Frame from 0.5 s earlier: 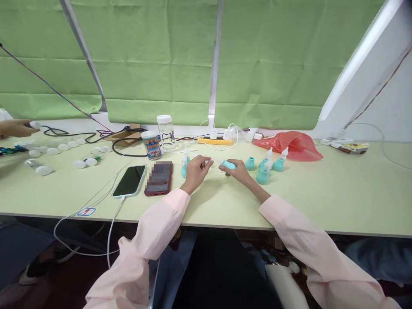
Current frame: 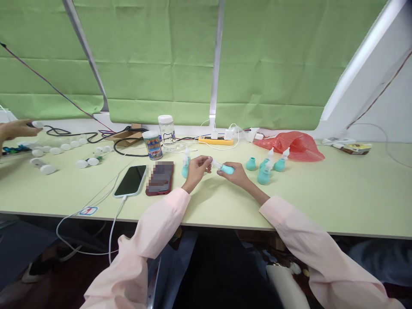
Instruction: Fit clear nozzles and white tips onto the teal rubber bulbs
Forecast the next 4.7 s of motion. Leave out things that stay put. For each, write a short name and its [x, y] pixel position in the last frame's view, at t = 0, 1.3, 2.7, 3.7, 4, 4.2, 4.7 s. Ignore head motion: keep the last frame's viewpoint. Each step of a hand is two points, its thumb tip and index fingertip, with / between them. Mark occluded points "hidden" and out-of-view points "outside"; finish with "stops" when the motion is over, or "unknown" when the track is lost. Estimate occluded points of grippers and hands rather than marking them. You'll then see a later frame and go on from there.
teal rubber bulb: [227, 170] [221, 174] [233, 162] stops
clear nozzle with white tip: [215, 165] [213, 169] [234, 151] stops
left hand: [212, 159]/[212, 160] [210, 162]/[207, 169] [216, 175]/[221, 163] [215, 177]/[218, 170] [212, 179]/[217, 171] [211, 181]/[219, 177] [215, 182]/[215, 181]
right hand: [218, 172]/[221, 172] [213, 175]/[219, 179] [233, 157]/[233, 153] [220, 172]/[217, 169] [218, 175]/[216, 170] [221, 174]/[219, 173] [221, 174]/[220, 175]

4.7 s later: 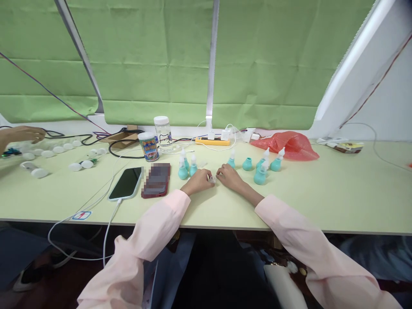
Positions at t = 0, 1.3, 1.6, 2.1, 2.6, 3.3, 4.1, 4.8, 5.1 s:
teal rubber bulb: [247, 164] [247, 164] [247, 164] [247, 164] [247, 164] [242, 160] [235, 155] [219, 172] [220, 174]
clear nozzle with white tip: [212, 179] [211, 173] [212, 173] [214, 171] stops
left hand: [212, 183]/[212, 181] [217, 178]/[215, 175] [217, 177]/[216, 174] [219, 173]/[218, 172] [216, 170]/[217, 171] [216, 168]/[215, 167] [215, 167]/[214, 168] stops
right hand: [218, 175]/[217, 176] [216, 175]/[214, 173] [217, 173]/[215, 172] [219, 173]/[217, 172] [219, 170]/[216, 168] [243, 159]/[245, 146] [232, 158]/[238, 145] [215, 175]/[218, 177] [217, 176]/[220, 176]

